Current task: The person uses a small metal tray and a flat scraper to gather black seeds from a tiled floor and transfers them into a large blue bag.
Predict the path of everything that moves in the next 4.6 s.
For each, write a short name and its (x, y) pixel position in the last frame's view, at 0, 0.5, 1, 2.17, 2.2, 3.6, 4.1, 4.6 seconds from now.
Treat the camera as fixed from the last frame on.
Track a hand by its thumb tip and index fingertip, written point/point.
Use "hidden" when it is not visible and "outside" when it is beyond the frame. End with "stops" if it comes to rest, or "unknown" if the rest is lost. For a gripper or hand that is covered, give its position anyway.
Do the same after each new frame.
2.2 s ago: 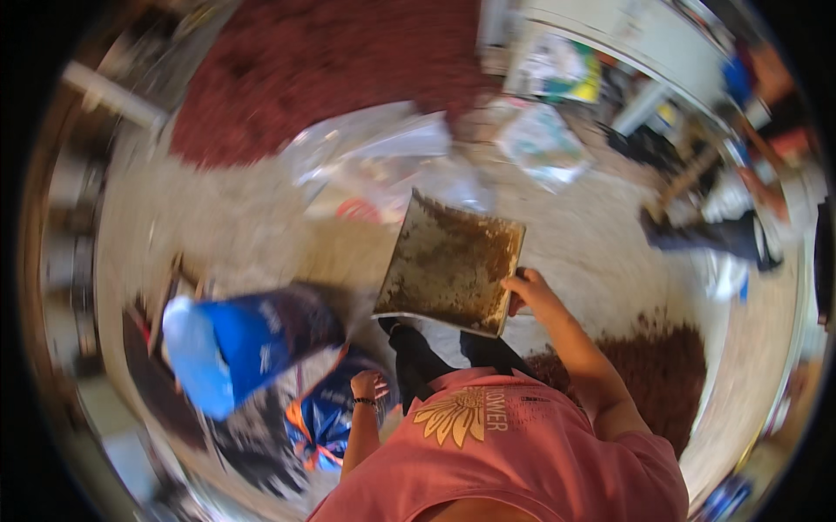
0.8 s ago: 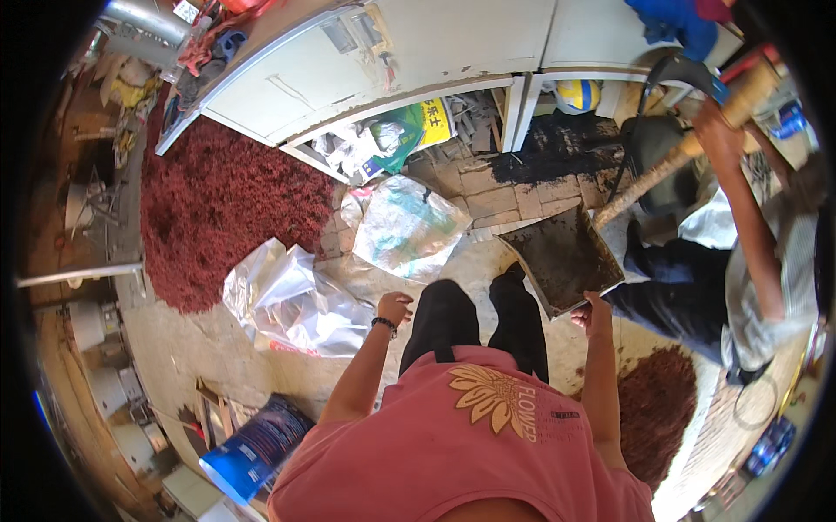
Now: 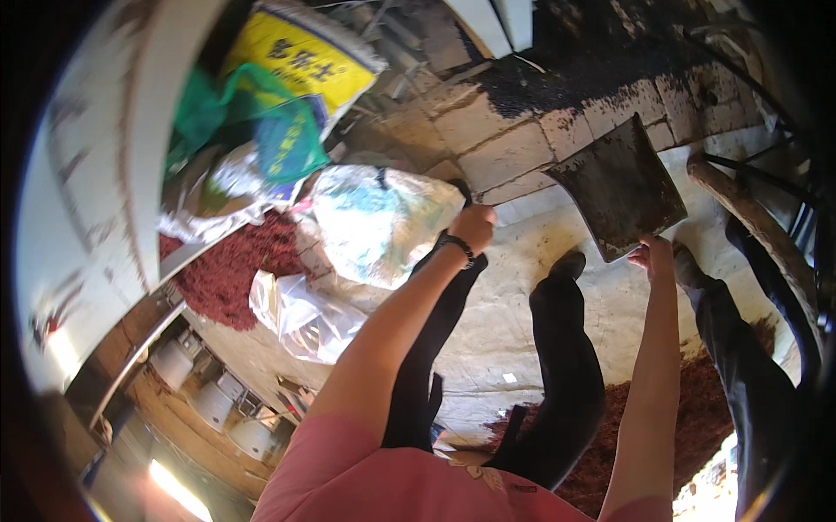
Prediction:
small metal tray: (619, 189) (622, 167) (622, 147) (611, 142) (609, 142) (606, 138) (589, 113) (589, 113)
left hand: (487, 222)/(493, 222) (470, 104)/(467, 81) (467, 55)/(467, 41) (480, 65)/(474, 49) (481, 65)/(474, 50) (447, 73)/(433, 59) (439, 73)/(447, 69) (439, 74)/(449, 66)
right hand: (642, 236)/(640, 238) (650, 214)/(651, 207) (656, 191)/(654, 183) (641, 187)/(640, 182) (641, 187)/(639, 182) (635, 184)/(633, 182) (607, 148)/(611, 141) (463, 67)/(469, 44)

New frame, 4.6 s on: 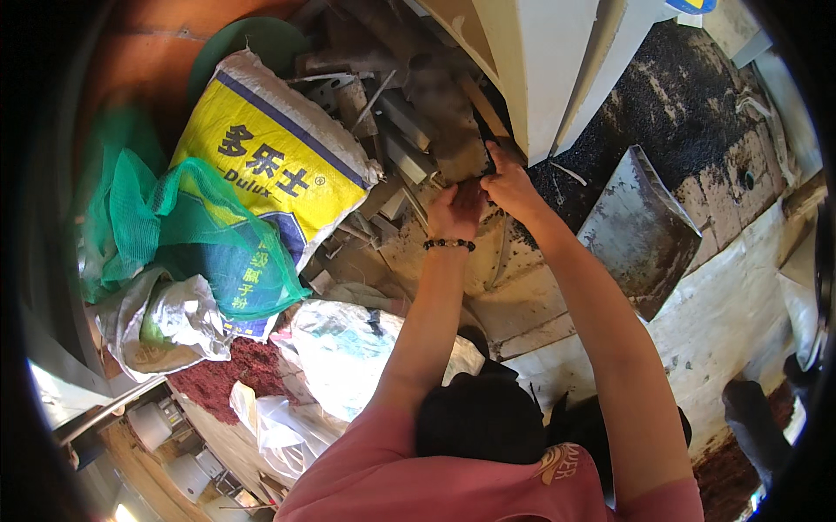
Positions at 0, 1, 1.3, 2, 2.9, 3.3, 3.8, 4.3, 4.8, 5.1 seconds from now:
flat brown board: (456, 144) (459, 136) (470, 136) (476, 142) (475, 141) (476, 140) (485, 152) (475, 151) stops
left hand: (450, 184)/(462, 172) (460, 202)/(464, 180) (445, 185)/(462, 180) (433, 183)/(448, 178) (429, 185)/(448, 191) (426, 183)/(444, 186) (425, 183)/(447, 189) (420, 181)/(441, 187) (426, 181)/(441, 190) (423, 183)/(443, 195)
right hand: (482, 175)/(489, 143) (482, 167)/(482, 144) (484, 168)/(485, 149) (472, 183)/(466, 154) (459, 168)/(449, 139) (463, 167)/(453, 138) (513, 211)/(506, 191) (519, 216)/(514, 192) (469, 165)/(460, 135) (474, 170)/(475, 145)

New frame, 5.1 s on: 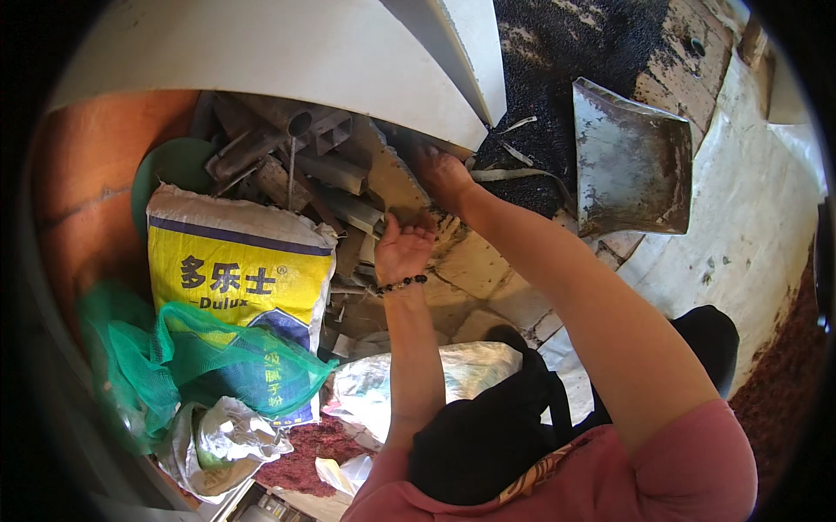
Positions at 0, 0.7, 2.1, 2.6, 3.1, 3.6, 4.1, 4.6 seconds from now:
right hand: (427, 178)/(416, 153) (553, 182)/(539, 158) (412, 173)/(392, 148) (445, 192)/(442, 179) (516, 219)/(500, 204) (432, 184)/(416, 158) (547, 194)/(538, 171) (430, 216)/(418, 200)

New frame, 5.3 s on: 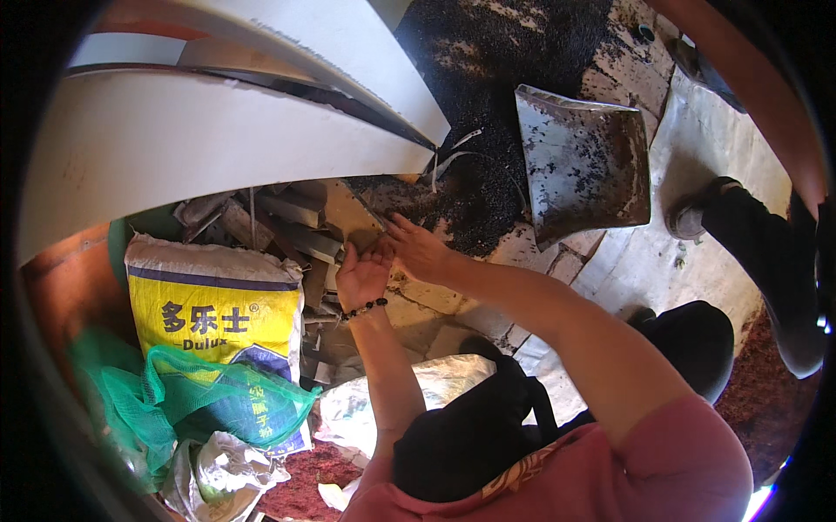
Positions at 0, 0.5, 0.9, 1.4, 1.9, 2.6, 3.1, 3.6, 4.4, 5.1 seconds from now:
flat brown board: (351, 215) (348, 215) (339, 217) (345, 213) (330, 220) (333, 187) (346, 207) (381, 188) (393, 201) (393, 201)
thin brown stick: hidden (409, 204) (409, 204) (412, 211) (485, 205) (268, 350) hidden hidden hidden hidden
left hand: (344, 245)/(366, 234) (337, 247)/(349, 233) (334, 246)/(350, 230) (338, 237)/(355, 229) (330, 250)/(351, 241) (358, 224)/(368, 220) (351, 229)/(358, 226) (338, 232)/(349, 227) (458, 171)/(457, 163) (358, 84)/(335, 99)
right hand: (402, 258)/(384, 239) (478, 204)/(455, 181) (473, 201)/(454, 176) (450, 199)/(446, 189) (543, 195)/(542, 186) (308, 322)/(307, 300) (430, 301)/(402, 288) (593, 175)/(586, 155) (631, 165)/(630, 158) (630, 168)/(630, 162)

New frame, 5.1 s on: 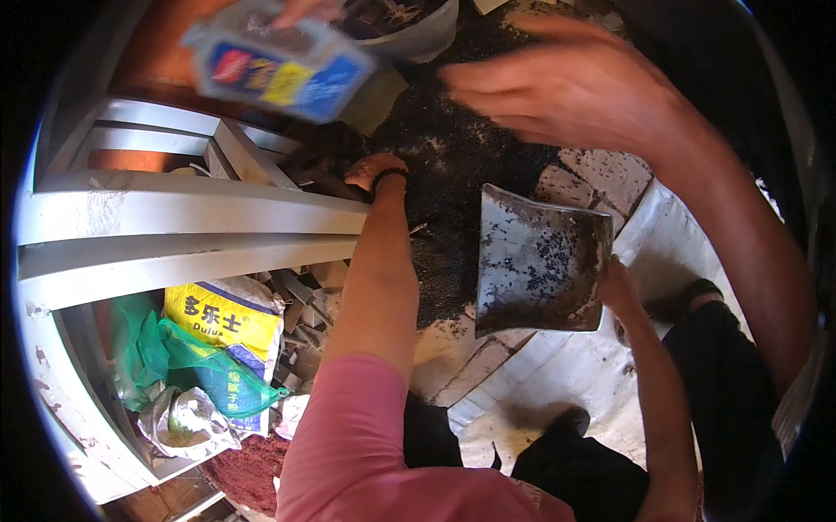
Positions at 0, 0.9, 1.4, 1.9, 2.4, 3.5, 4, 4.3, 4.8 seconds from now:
small metal tray: (542, 264) (555, 240) (556, 235) (558, 237) (555, 236) (550, 253) (541, 254) (549, 252) (535, 241)
small flat scraper: hidden hidden hidden (404, 153) (477, 164) hidden hidden hidden (417, 166)
left hand: (384, 159)/(365, 167) (483, 168)/(462, 171) (427, 154)/(413, 148) (448, 169)/(416, 149) (464, 157)/(460, 148) (499, 174)/(500, 172) (443, 197)/(443, 192) (412, 154)/(412, 159) (445, 196)/(437, 192)
right hand: (601, 272)/(605, 266) (619, 251)/(622, 238) (618, 251)/(621, 225) (621, 251)/(622, 223) (609, 250)/(621, 232) (589, 268)/(597, 264) (588, 281)/(595, 276) (594, 282)/(601, 279) (583, 266)/(594, 264)

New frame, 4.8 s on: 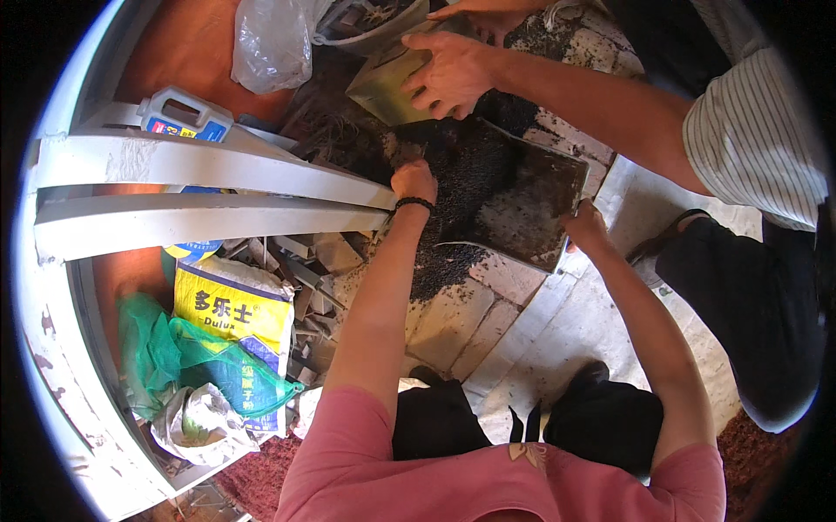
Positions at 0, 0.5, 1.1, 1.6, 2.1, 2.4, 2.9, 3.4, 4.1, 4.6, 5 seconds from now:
small metal tray: (516, 196) (536, 193) (553, 220) (524, 223) (493, 226) (500, 221) (549, 236) (499, 239) (572, 204) (527, 160) (526, 160)
small flat scraper: (393, 149) (513, 172) (389, 254) (410, 202) (433, 201) (489, 221) (399, 272) (442, 234) (381, 110) (463, 105) (514, 134)
left hand: (423, 173)/(415, 170) (501, 191)/(501, 184) (389, 271)/(385, 265) (409, 217)/(406, 213) (432, 224)/(430, 216) (476, 245)/(474, 236) (396, 283)/(392, 279) (438, 252)/(435, 251) (380, 123)/(372, 120) (451, 117)/(451, 108) (495, 144)/(497, 138)
right hand: (567, 215)/(578, 212) (568, 222)/(573, 214) (605, 240)/(603, 226) (575, 237)/(585, 228) (544, 242)/(550, 240) (549, 243)/(548, 238) (601, 252)/(605, 242) (560, 254)/(570, 247) (619, 225)/(618, 216) (582, 184)/(584, 180) (553, 188)/(561, 190)

